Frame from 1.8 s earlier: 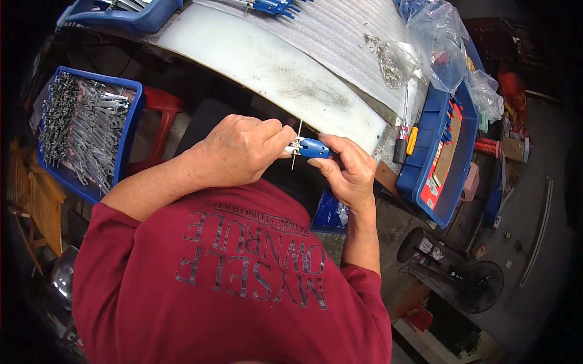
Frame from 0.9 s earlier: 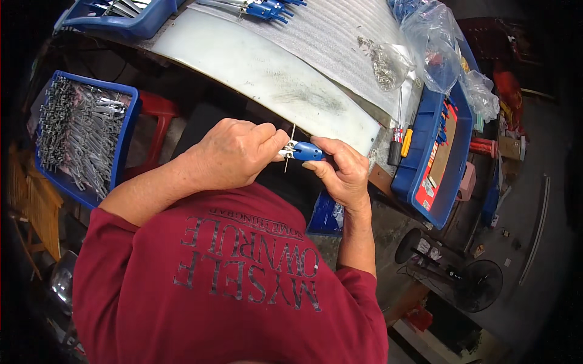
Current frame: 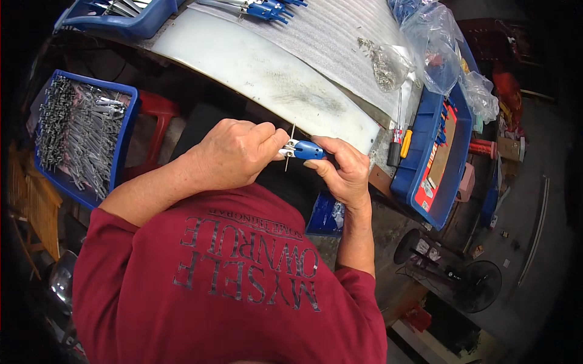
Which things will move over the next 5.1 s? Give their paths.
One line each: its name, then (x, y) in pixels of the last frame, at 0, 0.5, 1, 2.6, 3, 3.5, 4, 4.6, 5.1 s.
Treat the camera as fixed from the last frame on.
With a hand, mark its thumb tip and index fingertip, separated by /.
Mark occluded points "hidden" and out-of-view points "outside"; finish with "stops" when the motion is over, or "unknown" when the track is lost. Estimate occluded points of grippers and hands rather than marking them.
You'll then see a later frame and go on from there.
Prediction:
metal tong assembly with blue plastic head: (295, 149) (295, 147) (297, 141) (304, 101) stops
right hand: (304, 163)/(315, 141) (303, 162)/(315, 138) (303, 159)/(319, 129) (364, 60)/(366, 56) (356, 53)/(357, 53) (357, 65)/(361, 69) (328, 104)/(334, 108) stops

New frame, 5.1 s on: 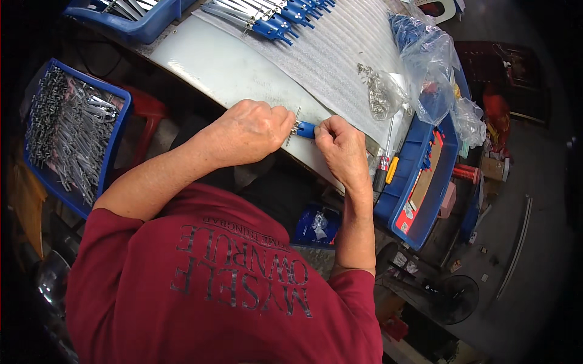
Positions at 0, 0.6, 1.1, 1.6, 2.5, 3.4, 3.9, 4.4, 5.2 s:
metal tong assembly with blue plastic head: (299, 128) (299, 130) (299, 131) (300, 130) (299, 128) (300, 128) (300, 129) (299, 127) (305, 142)
right hand: (320, 128)/(325, 134) (318, 132)/(325, 140) (368, 87)/(368, 88) (368, 86)/(369, 89) (320, 135)/(323, 141) (318, 135)/(323, 139) (317, 135)/(322, 138) (320, 136)/(326, 140) (323, 143)/(320, 141)

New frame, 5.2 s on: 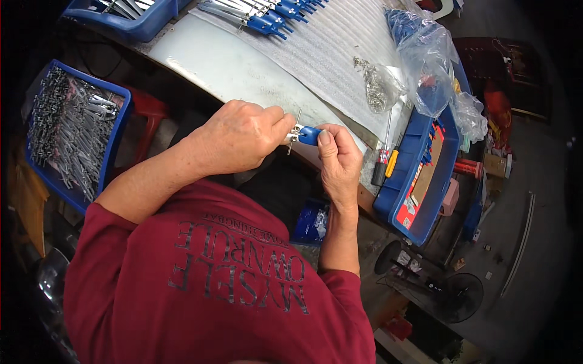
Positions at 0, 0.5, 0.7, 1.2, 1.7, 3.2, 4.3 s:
metal tong assembly with blue plastic head: (301, 134) (302, 141) (301, 144) (300, 148) (298, 152) (294, 161) (294, 158)
left hand: (279, 138)/(277, 129) (277, 145)/(285, 131) (280, 148)/(287, 135) (279, 155)/(287, 138) (275, 158)/(285, 140) (272, 166)/(281, 153) (277, 167)/(280, 150)
right hand: (319, 134)/(316, 134) (320, 142)/(316, 136) (324, 142)/(314, 140) (322, 146)/(314, 145) (320, 151)/(314, 150) (313, 158)/(308, 160) (326, 158)/(311, 153)

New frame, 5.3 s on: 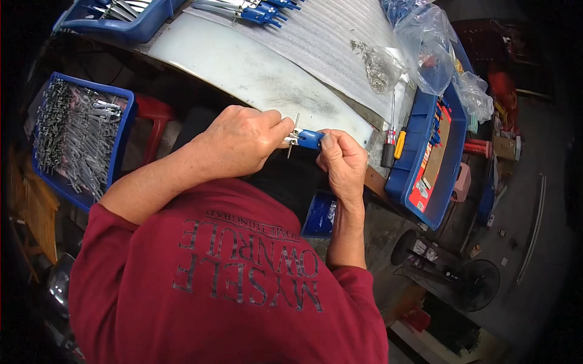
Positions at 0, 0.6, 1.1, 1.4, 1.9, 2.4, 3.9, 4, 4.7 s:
right hand: (326, 134)/(317, 136) (315, 137)/(312, 142) (316, 134)/(313, 143) (315, 136)/(311, 146) (314, 136)/(308, 146) (324, 133)/(306, 138) (315, 136)/(311, 138) (315, 134)/(311, 137) (312, 131)/(314, 133)

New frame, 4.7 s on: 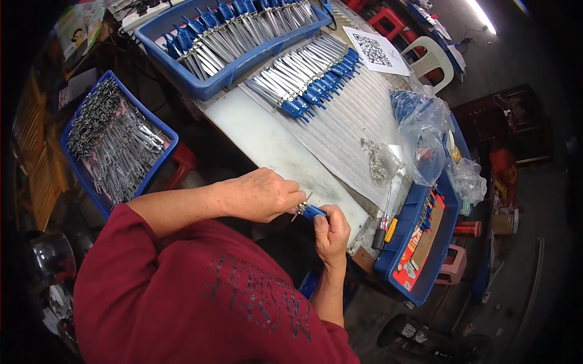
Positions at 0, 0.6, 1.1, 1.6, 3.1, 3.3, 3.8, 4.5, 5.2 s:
metal tong assembly with blue plastic head: (305, 209) (308, 204) (309, 196) (306, 83) (298, 90) (297, 93) hidden hidden hidden
left hand: (292, 214)/(297, 200) (295, 204)/(301, 192) (292, 194)/(301, 183) (296, 87)/(300, 79) (281, 90)/(292, 85) (279, 94)/(281, 89) (201, 114)/(198, 110) (113, 140)/(111, 137) (141, 153)/(143, 147)
right hand: (318, 212)/(320, 214) (321, 205)/(323, 208) (325, 203)/(325, 199) (326, 202)/(327, 196) (324, 204)/(326, 198) (324, 203)/(326, 197) (325, 204)/(327, 198) (337, 202)/(338, 196) (335, 202)/(335, 196)

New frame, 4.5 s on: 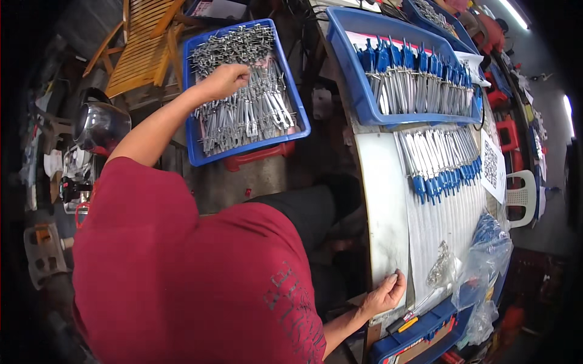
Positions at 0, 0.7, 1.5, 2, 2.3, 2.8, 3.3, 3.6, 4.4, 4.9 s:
bare metal tongs with cross pin: hidden (277, 107) (278, 89) (352, 157) (377, 220) (378, 257) (372, 260) (371, 260) (369, 265) (368, 265)
left hand: (245, 82)/(243, 78) (261, 113)/(267, 110) (276, 100)/(279, 88) (343, 173)/(353, 158) (366, 231)/(376, 222) (370, 258)/(376, 256) (376, 260)/(374, 261) stops
right hand: (394, 276)/(397, 272) (392, 275)/(395, 270) (394, 273)/(398, 267) (391, 276)/(395, 270) (378, 266)/(382, 259) (381, 265)/(377, 262) (382, 267)/(376, 262) (380, 267)/(374, 264) (373, 269)/(370, 268) (372, 270)/(368, 269)

